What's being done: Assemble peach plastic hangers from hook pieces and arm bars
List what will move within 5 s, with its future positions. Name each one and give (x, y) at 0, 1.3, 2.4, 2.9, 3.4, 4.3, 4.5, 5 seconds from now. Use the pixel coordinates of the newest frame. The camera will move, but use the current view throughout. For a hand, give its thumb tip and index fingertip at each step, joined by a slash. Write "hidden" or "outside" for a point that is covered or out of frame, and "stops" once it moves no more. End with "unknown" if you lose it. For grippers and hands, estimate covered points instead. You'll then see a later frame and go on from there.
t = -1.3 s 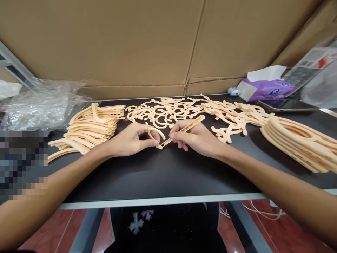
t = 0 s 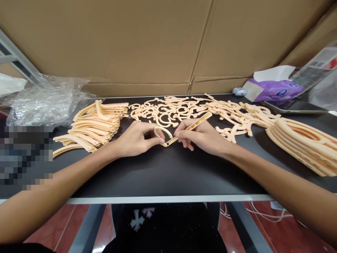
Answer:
peach plastic hanger hook: (162, 130) (166, 128) (165, 127) (146, 106) (149, 111) (156, 120) stops
peach hanger arm bar: (190, 128) (190, 128) (188, 128) (175, 131) (175, 136) (181, 140) (181, 140) hidden
peach hanger arm bar: (75, 139) (75, 139) (75, 139) (75, 139) (75, 139) (75, 139) (71, 141) (115, 160)
left hand: (164, 140)/(165, 141) (164, 139)/(163, 144) (165, 140)/(164, 144) (156, 122)/(151, 125) (160, 125)/(156, 129) (84, 155)/(93, 139) (90, 159)/(103, 147) (127, 163)/(133, 160)
right hand: (177, 136)/(177, 138) (176, 137)/(179, 141) (175, 138)/(178, 142) (204, 94)/(206, 97) (175, 128)/(176, 128) (166, 138)/(166, 142) stops

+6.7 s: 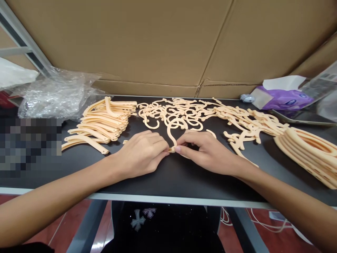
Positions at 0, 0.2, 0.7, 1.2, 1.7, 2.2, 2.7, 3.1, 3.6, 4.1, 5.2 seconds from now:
peach plastic hanger hook: (170, 127) (171, 128) (167, 125) (164, 123) (162, 124) (158, 125) (167, 119) (165, 118) stops
peach hanger arm bar: (190, 154) (190, 156) (192, 150) (191, 149) (197, 148) (198, 146) (186, 147) (186, 145) (189, 141) stops
peach hanger arm bar: (149, 147) (148, 147) (147, 146) (147, 144) (146, 144) (147, 144) (152, 143) (153, 144) (150, 137) stops
left hand: (169, 151)/(165, 153) (169, 151)/(164, 154) (168, 149)/(164, 152) (165, 147)/(163, 151) (164, 147)/(163, 150) (165, 145)/(164, 149) (163, 140)/(164, 140) (165, 142)/(164, 141) (159, 186)/(168, 158) (158, 183)/(167, 157) (157, 183)/(166, 158)
right hand: (174, 149)/(176, 152) (175, 149)/(176, 154) (178, 147)/(168, 136) (179, 148)/(165, 134) (179, 148)/(164, 135) (181, 147)/(164, 136) (177, 144)/(169, 133) (178, 141)/(177, 143) (180, 181)/(176, 153) (179, 189)/(176, 158) (232, 157)/(233, 151)

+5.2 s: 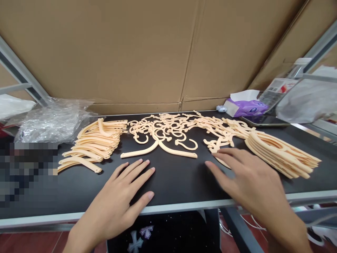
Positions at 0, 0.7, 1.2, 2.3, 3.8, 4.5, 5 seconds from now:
peach plastic hanger hook: (155, 132) (155, 132) (155, 132) (164, 130) (156, 132) stops
peach hanger arm bar: (141, 152) (141, 152) (141, 152) (140, 143) (137, 144) stops
small peach notched hanger end piece: (221, 160) (219, 152) (184, 160) (185, 166) (186, 133) (186, 138) (199, 141)
left hand: (149, 195)/(156, 170) (149, 194)/(155, 170) (151, 196)/(156, 170) (165, 150)/(174, 146) (165, 149)/(167, 151) (170, 152)/(167, 152) (172, 151)/(168, 152)
right hand: (209, 162)/(211, 157) (218, 150)/(217, 150) (176, 153)/(182, 160) (171, 153)/(174, 155) (182, 131)/(185, 135) (184, 137)/(186, 145) (195, 146)/(193, 140)

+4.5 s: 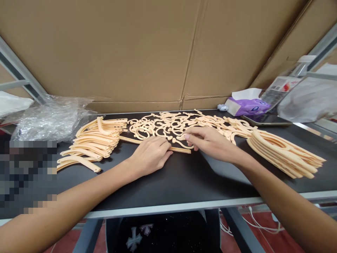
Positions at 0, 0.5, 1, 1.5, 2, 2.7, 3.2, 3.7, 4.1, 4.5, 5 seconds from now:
peach plastic hanger hook: (156, 131) (156, 131) (156, 131) (157, 131) (157, 130) (157, 130) (156, 130) (157, 131) (157, 130) (164, 87) (173, 75)
peach hanger arm bar: (175, 149) (176, 149) (176, 150) (176, 151) (176, 152) (176, 152) (176, 151) (177, 151) (178, 148) (187, 128) (192, 124)
peach hanger arm bar: (136, 141) (137, 141) (137, 143) (137, 143) (138, 142) (137, 143) (135, 145) (137, 144) (137, 142) (148, 120) (153, 116)
small peach notched hanger end piece: (187, 137) (200, 140) (197, 151) (197, 155) (197, 155) (197, 156) (196, 153) (202, 147) (207, 142) (212, 136) (221, 135)
left hand: (171, 151)/(168, 151) (172, 150)/(168, 152) (172, 149)/(167, 151) (173, 151)/(168, 153) (173, 150)/(168, 152) (172, 150)/(168, 153) (172, 151)/(167, 153) (173, 151)/(168, 153) (170, 149)/(172, 150) (166, 148)/(177, 142) (159, 137)/(162, 128)
right hand: (185, 136)/(187, 144) (196, 145)/(194, 139) (192, 149)/(197, 157) (193, 151)/(203, 160) (192, 152)/(203, 160) (193, 153)/(200, 162) (193, 152)/(200, 160) (196, 153)/(201, 159) (197, 150)/(199, 155) (207, 137)/(208, 145) (213, 134)/(217, 144)

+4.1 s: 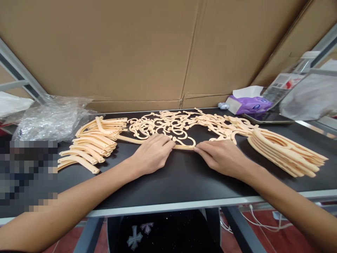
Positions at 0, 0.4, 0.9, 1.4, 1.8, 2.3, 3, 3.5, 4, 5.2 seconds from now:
peach plastic hanger hook: (157, 129) (163, 86) (172, 73) (167, 84) (159, 83) (166, 90) (165, 87) (169, 93) (166, 94) (179, 82)
peach hanger arm bar: (178, 147) (186, 127) (192, 123) (191, 122) (186, 118) (191, 123) (191, 122) (194, 127) (187, 123) (193, 120)
peach hanger arm bar: (136, 141) (147, 119) (153, 115) (151, 120) (148, 122) (155, 128) (158, 127) (161, 128) (155, 128) (159, 119)
small peach notched hanger end piece: (207, 140) (212, 135) (221, 133) (224, 129) (215, 126) (218, 126) (220, 125) (221, 133) hidden hidden
small peach notched hanger end piece: hidden hidden (215, 143) (215, 143) (215, 143) (210, 137) (190, 142) (160, 140) (162, 137) (154, 149)
left hand: (169, 148)/(172, 149) (166, 147)/(176, 141) (159, 136)/(162, 127) (154, 133)/(155, 128) (153, 133)/(153, 130) (160, 141)/(161, 137) (164, 142)/(163, 137) (161, 141)/(162, 140) (160, 137)/(160, 139) (150, 137)/(152, 141)
right hand: (197, 149)/(199, 153) (207, 136)/(208, 144) (213, 133)/(217, 143) (218, 128)/(217, 128) (224, 133)/(220, 138) (216, 136)/(212, 136) (200, 142)/(191, 141) (165, 142)/(156, 144) (178, 124)/(173, 117) (187, 116)/(182, 111)

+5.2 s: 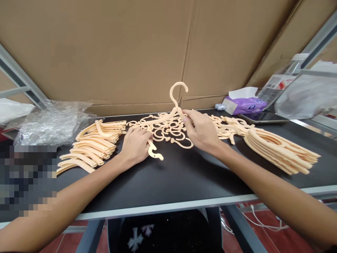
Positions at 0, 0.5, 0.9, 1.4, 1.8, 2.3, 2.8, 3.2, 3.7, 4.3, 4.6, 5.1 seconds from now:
peach plastic hanger hook: (175, 86) (177, 85) (180, 82) (179, 83) (178, 84) (178, 85) (175, 88) (176, 88) (176, 88) (179, 87) (180, 92) (184, 87)
peach hanger arm bar: (190, 122) (190, 120) (191, 118) (191, 119) (190, 119) (189, 119) (187, 121) (187, 120) (188, 119) (190, 119) (190, 120) (201, 121)
peach hanger arm bar: (157, 122) (158, 120) (159, 119) (159, 120) (159, 120) (160, 122) (161, 125) (162, 126) (163, 125) (167, 124) (167, 126) (167, 121)
small peach notched hanger end piece: (153, 150) (155, 154) (157, 156) (153, 151) (158, 150) (162, 151) (165, 149) (158, 147) (159, 145) (146, 131) (144, 133) (143, 130)
left hand: (149, 139)/(151, 142) (142, 144)/(156, 135) (148, 148)/(158, 141) (144, 144)/(147, 141) (146, 143)/(151, 144) (161, 152)/(166, 151) (163, 149)/(168, 148) (162, 148)/(163, 145) (160, 146)/(159, 147) (155, 131)/(152, 131) (154, 132)/(151, 136) (150, 127)/(150, 129)
right hand: (184, 118)/(179, 113) (183, 119)/(180, 113) (185, 116)/(182, 112) (185, 116)/(181, 112) (184, 118)/(181, 113) (184, 117)/(180, 113) (184, 117)/(179, 115) (184, 117)/(180, 115) (186, 116)/(181, 114) (188, 115)/(183, 114) (185, 117)/(182, 115) (172, 129)/(175, 132)

